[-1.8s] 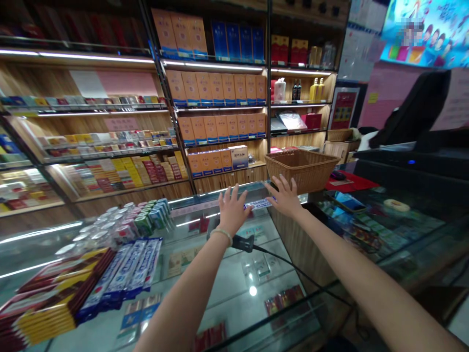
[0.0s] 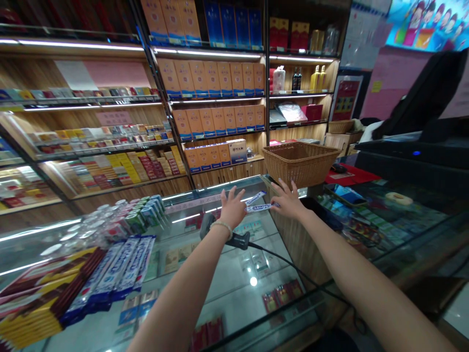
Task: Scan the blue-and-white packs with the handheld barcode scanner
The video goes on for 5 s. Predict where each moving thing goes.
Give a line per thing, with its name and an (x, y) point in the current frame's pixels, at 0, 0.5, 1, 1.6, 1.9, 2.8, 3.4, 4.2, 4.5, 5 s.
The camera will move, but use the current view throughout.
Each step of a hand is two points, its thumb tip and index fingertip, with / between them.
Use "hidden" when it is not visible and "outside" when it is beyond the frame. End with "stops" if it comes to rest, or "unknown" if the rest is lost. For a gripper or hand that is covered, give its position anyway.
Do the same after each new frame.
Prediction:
blue-and-white pack: (259, 207) (247, 199) (194, 208) (166, 229) (159, 234) (157, 240) (165, 239) (159, 240) (162, 244) (157, 233)
left hand: (245, 212)/(246, 211) (233, 202)/(235, 201) (185, 211)/(187, 204) (165, 230)/(167, 224) (165, 233)/(168, 226) (171, 235)/(176, 229) (174, 233)/(175, 237) (178, 237)/(174, 218) (177, 239)/(180, 230) (167, 234)/(169, 229)
right hand: (271, 207)/(273, 205) (265, 197)/(267, 193) (229, 199)/(231, 194) (210, 213)/(214, 207) (208, 220)/(213, 209) (210, 218)/(212, 217) (209, 223)/(210, 214) (207, 224)/(208, 216) (205, 227)/(206, 218) (203, 234)/(215, 199)

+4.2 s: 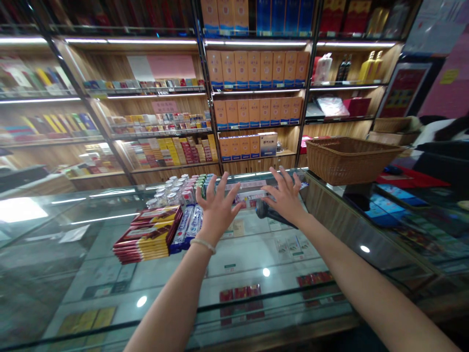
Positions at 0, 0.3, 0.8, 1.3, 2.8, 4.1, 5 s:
blue-and-white pack: (250, 195) (251, 198) (246, 190) (245, 191) (238, 188) (240, 188) (243, 188)
handheld barcode scanner: (273, 214) (273, 214) (273, 214) (273, 214) (267, 203) (272, 206) (275, 211)
left hand: (241, 202)/(240, 186) (239, 204)/(242, 197) (231, 200)/(232, 196) (229, 201)/(230, 197) (222, 198)/(222, 192) (223, 198)/(224, 193) (226, 199)/(226, 194)
right hand: (263, 197)/(263, 190) (261, 199)/(261, 192) (257, 205)/(268, 178) (264, 220)/(271, 200) (265, 216)/(264, 206) (274, 216)/(273, 205) (261, 191)/(260, 178)

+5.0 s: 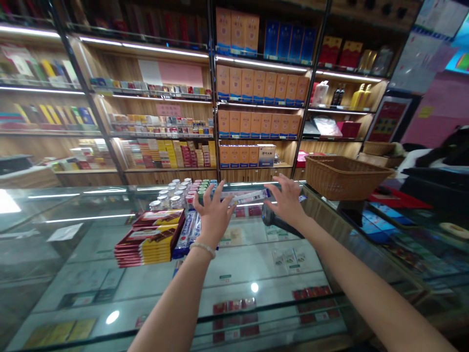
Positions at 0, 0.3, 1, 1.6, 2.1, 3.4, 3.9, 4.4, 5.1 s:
blue-and-white pack: (250, 197) (251, 202) (256, 204) (256, 203) (256, 207) (259, 198) (259, 195) (221, 211) (208, 227)
left hand: (233, 206)/(233, 200) (238, 211)/(240, 205) (243, 210)/(243, 206) (242, 209)/(240, 208) (246, 211)/(244, 208) (239, 206)/(237, 200) (240, 206)/(237, 199) (203, 236)/(194, 234) (208, 247)/(199, 244)
right hand: (267, 201)/(267, 188) (267, 206)/(265, 200) (272, 202)/(271, 202) (272, 201)/(272, 200) (269, 205)/(269, 200) (277, 194)/(279, 192) (279, 186)/(280, 192) (237, 194)/(237, 196) (213, 204)/(214, 206)

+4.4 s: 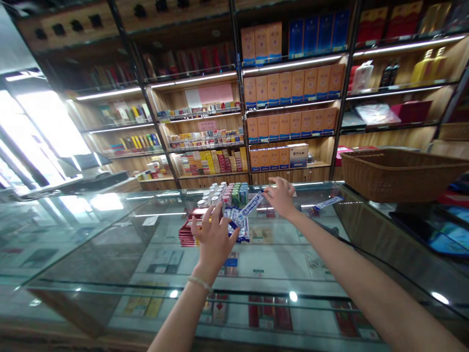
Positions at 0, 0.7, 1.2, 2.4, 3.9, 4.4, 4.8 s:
blue-and-white pack: (250, 206) (241, 220) (242, 224) (242, 216) stops
left hand: (237, 225)/(230, 223) (241, 235)/(234, 232) (243, 235)/(236, 231) (248, 228)/(241, 213) (325, 199)/(321, 184) (323, 198)/(317, 193) (321, 203)/(315, 199)
right hand: (264, 192)/(264, 194) (244, 201)/(245, 203) (242, 209)/(243, 209) (251, 202)/(250, 190) (342, 189)/(339, 176) (341, 195)/(334, 184) (339, 197)/(334, 188)

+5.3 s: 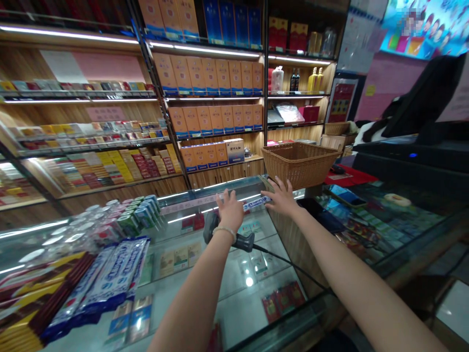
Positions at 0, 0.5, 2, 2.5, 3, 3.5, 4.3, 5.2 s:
blue-and-white pack: (254, 203) (255, 206) (189, 201) (184, 219) (184, 226) (185, 229) (187, 229) (186, 226)
left hand: (241, 210)/(241, 207) (239, 209)/(240, 208) (152, 215)/(158, 204) (148, 236)/(153, 224) (160, 241)/(159, 230) (161, 242)/(159, 244) (168, 248)/(165, 228) (161, 243)/(161, 236)
right hand: (266, 204)/(262, 192) (267, 206)/(267, 202) (207, 198)/(210, 191) (201, 217)/(203, 210) (200, 226)/(202, 219) (199, 226)/(199, 218) (201, 227)/(201, 220) (210, 248)/(223, 208)

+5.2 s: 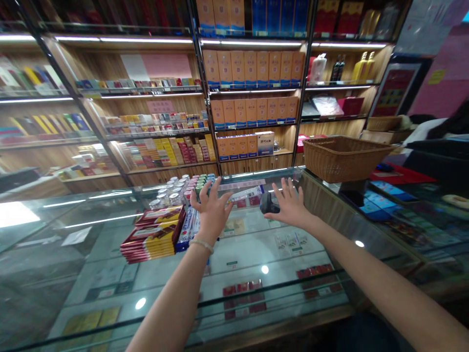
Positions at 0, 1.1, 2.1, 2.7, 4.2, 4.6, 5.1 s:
blue-and-white pack: (245, 194) (239, 192) (236, 191) (236, 190) (236, 188) (236, 190) (234, 192)
handheld barcode scanner: (273, 206) (287, 184) (266, 207) (270, 197) (273, 206) (269, 210) (269, 210)
left hand: (232, 202)/(232, 197) (227, 202)/(226, 197) stops
right hand: (263, 213)/(273, 184) (282, 193)/(282, 185) (266, 222)/(265, 211) (269, 208)/(271, 196) (274, 215)/(276, 201) (252, 194)/(251, 180) (247, 188)/(243, 188)

